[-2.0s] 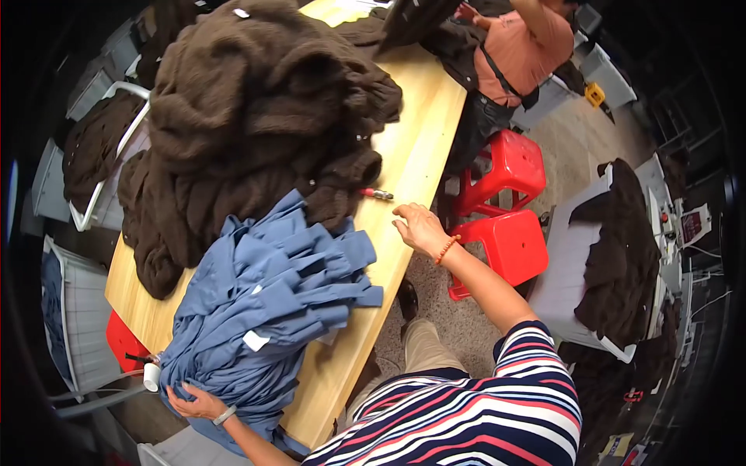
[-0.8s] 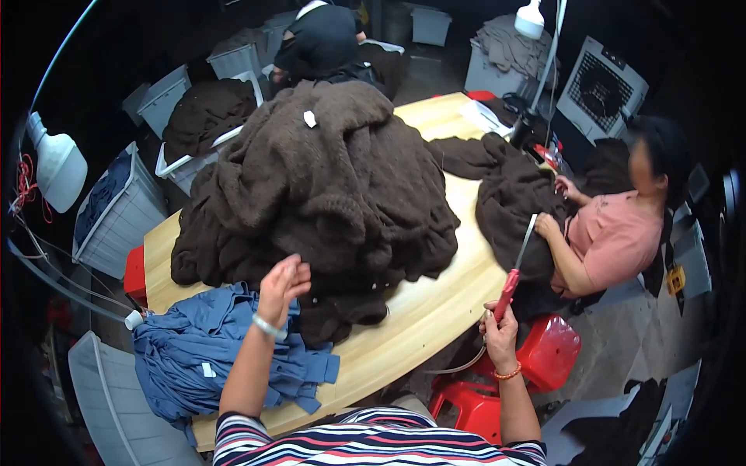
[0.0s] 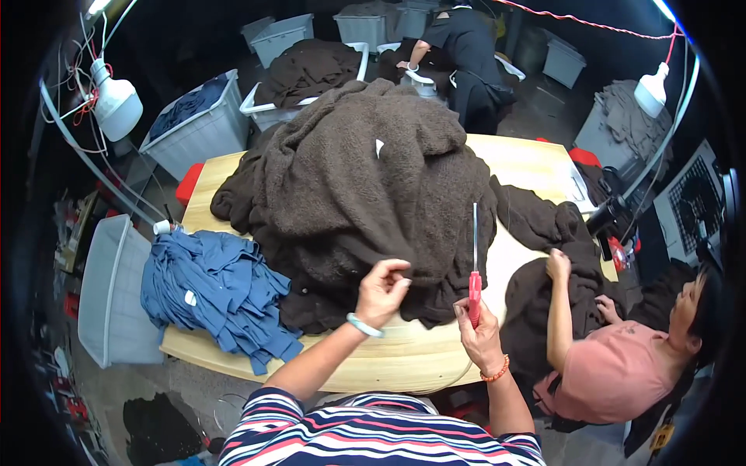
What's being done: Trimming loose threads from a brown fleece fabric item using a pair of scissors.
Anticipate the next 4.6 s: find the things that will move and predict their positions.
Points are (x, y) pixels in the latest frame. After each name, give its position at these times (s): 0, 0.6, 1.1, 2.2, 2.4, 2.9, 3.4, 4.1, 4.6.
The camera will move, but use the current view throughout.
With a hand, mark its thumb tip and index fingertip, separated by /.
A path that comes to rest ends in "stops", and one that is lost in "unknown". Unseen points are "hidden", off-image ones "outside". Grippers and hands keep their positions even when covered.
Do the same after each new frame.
red-handled tool with metal nozzle: (474, 283) (491, 285) (507, 288) (514, 236) (519, 244) (412, 294) (412, 271) (408, 258) (400, 241)
brown fleece cardigan: (367, 175) (376, 178) (398, 161) (406, 191) (407, 189) (401, 196) (408, 207) stops
left hand: (406, 281)/(403, 262) (274, 149)/(254, 152) (461, 254)/(458, 249) (335, 178)/(328, 169) (334, 185)/(343, 177) (341, 210)/(342, 204) (350, 217)/(351, 202) (348, 176)/(348, 174) (357, 181)/(356, 176)
right hand: (458, 310)/(460, 306) (473, 309)/(472, 305) (489, 313)/(488, 307) (505, 253)/(511, 260) (503, 260)/(510, 258) (420, 314)/(431, 301) (415, 297)/(429, 289) (412, 282)/(422, 271) (403, 267)/(413, 255)

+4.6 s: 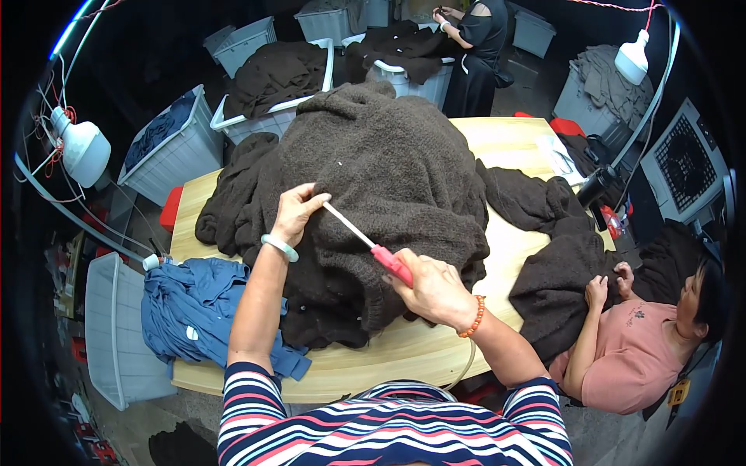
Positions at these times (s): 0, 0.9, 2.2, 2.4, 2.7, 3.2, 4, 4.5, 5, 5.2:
red-handled tool with metal nozzle: (384, 255) (385, 240) (378, 310) (451, 316) (487, 292) (477, 299) (481, 289) (438, 217) (463, 273) (466, 282)
brown fleece cardigan: (385, 204) (386, 202) (418, 214) (387, 224) (395, 222) (384, 224) (406, 207) (397, 197) (397, 203) (393, 205)
left hand: (330, 192)/(329, 186) (339, 179)/(339, 178) (507, 356)/(509, 349) (448, 329)/(450, 315) (389, 267)/(363, 241) (325, 277)/(314, 272) (420, 240)/(410, 200) (410, 218)/(397, 190) (408, 239)/(404, 203) (395, 239)/(394, 228)
right hand: (391, 279)/(400, 264) (393, 261)/(406, 254) (433, 352)/(431, 342) (448, 331)/(450, 309) (485, 310)/(489, 284) (479, 315)/(476, 291) (485, 306)/(483, 282) (445, 239)/(447, 228) (467, 294)/(470, 281) (470, 300)/(470, 284)

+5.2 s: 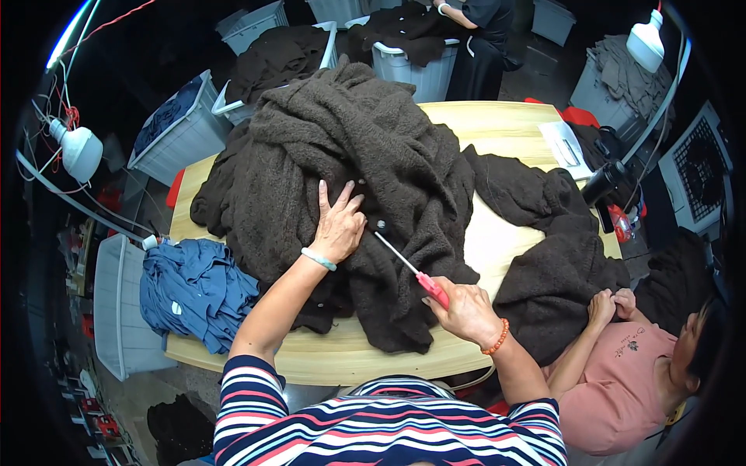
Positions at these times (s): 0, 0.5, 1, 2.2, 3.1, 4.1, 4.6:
red-handled tool with metal nozzle: (425, 281) (424, 270) (418, 284) (386, 263) (413, 278) (383, 319) (392, 310)
brown fleece cardigan: (361, 192) (359, 192) (365, 199) (359, 202) (368, 199) (342, 196) (358, 184)
left hand: (363, 227)/(362, 216) (373, 210)/(364, 171) (380, 257)/(372, 219) (306, 211)/(297, 206) (345, 233)/(342, 209) (426, 227)/(426, 223) (372, 211)/(361, 206)
right hand: (428, 301)/(431, 283) (426, 289)/(429, 271) (426, 302)/(433, 290) (394, 284)/(401, 274) (419, 295)/(426, 286) (397, 328)/(400, 316) (406, 320)/(404, 307)

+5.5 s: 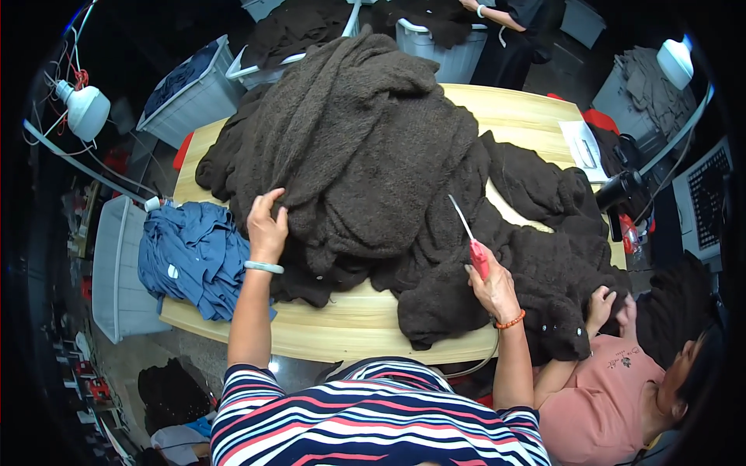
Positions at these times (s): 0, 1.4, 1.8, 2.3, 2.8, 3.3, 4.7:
red-handled tool with metal nozzle: (477, 250) (438, 232) (380, 233) (337, 238) (331, 194) (322, 195) (335, 275)
brown fleece cardigan: (344, 140) (328, 142) (326, 137) (325, 134) (310, 144) (306, 156) (284, 168)
left hand: (285, 210)/(279, 187) (259, 207)/(246, 187) (310, 145)/(303, 139) (298, 156)/(290, 146) (299, 140)/(295, 133) (309, 133)/(304, 130) (292, 192)/(279, 180)
right hand: (470, 268)/(478, 242) (432, 247)/(435, 222) (380, 256)/(382, 228) (343, 258)/(345, 238) (332, 217)/(340, 202) (323, 218)/(333, 204) (338, 291)/(341, 276)

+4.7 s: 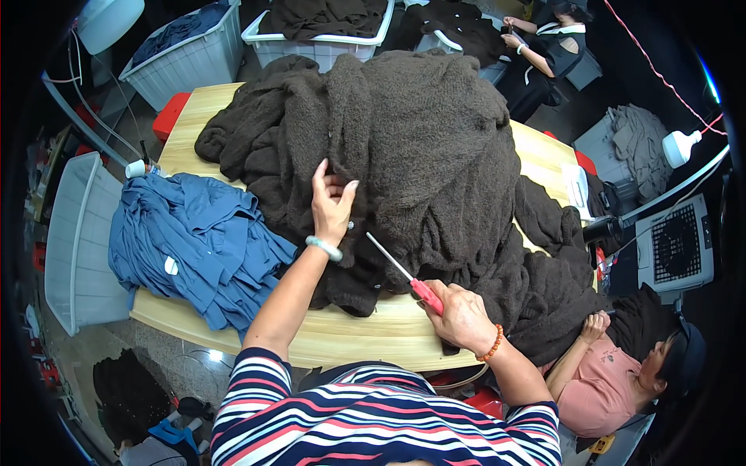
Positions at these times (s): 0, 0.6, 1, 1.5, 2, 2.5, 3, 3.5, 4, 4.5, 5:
red-handled tool with metal nozzle: (420, 288) (412, 275) (416, 277) (402, 279) (343, 253) (337, 258) (337, 247) (331, 226) (331, 228) (328, 216) (320, 247)
brown fleece cardigan: (332, 157) (321, 159) (260, 168) (264, 166) (258, 161) (260, 160) (256, 155) (261, 147) stops
left hand: (352, 189)/(333, 171) (338, 216)/(326, 219) (159, 229)/(151, 231) (311, 188)/(298, 176) (279, 217)/(277, 214) (278, 214)/(282, 209) (293, 184)/(280, 176) (283, 193)/(282, 192) (299, 163)/(286, 155) (287, 180)/(287, 179) (292, 184)/(285, 189)
right hand: (425, 304)/(426, 289) (420, 293)/(421, 278) (424, 293)/(424, 279) (409, 295)/(411, 281) (354, 273)/(360, 262) (350, 276)/(354, 265) (347, 262)/(353, 254) (335, 245)/(345, 240) (337, 245)/(344, 238) (329, 233)/(339, 229) (330, 263)/(341, 256)

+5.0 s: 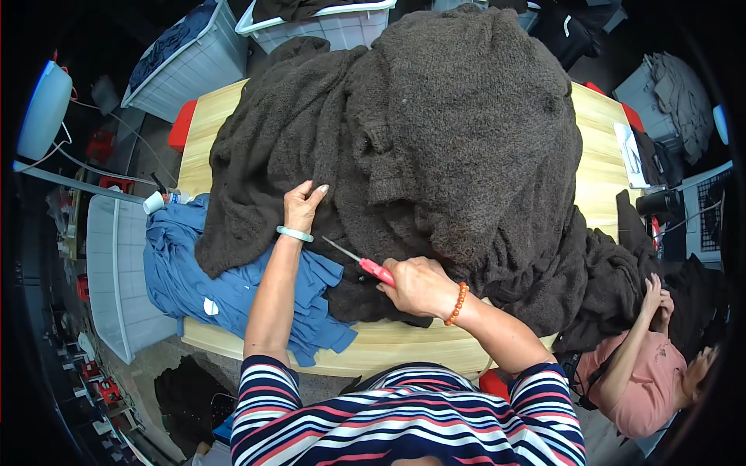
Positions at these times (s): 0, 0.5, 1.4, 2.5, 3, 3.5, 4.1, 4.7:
red-handled tool with metal nozzle: (369, 267) (384, 248) (392, 253) (374, 267) (561, 270) (660, 263) (611, 254) (586, 253)
brown fleece cardigan: (283, 149) (284, 151) (278, 153) (247, 168) (513, 377) (651, 292) (650, 274) (650, 274)
brown fleece cardigan: hidden hidden (502, 88) (502, 88) (502, 88) (502, 88) (545, 120) (516, 113)
left hand: (326, 188)/(319, 195) (326, 192)/(328, 187) (332, 191)/(332, 189) (199, 248)/(186, 246) outside (594, 305)/(607, 284) (545, 124)/(516, 91) (540, 204)/(512, 172)
right hand: (382, 285)/(394, 273) (391, 270)/(402, 259) (394, 273)/(403, 261) (385, 284)/(395, 272) (602, 289)/(614, 265) (661, 262)/(657, 263) (603, 266)/(608, 246) (582, 271)/(586, 244)

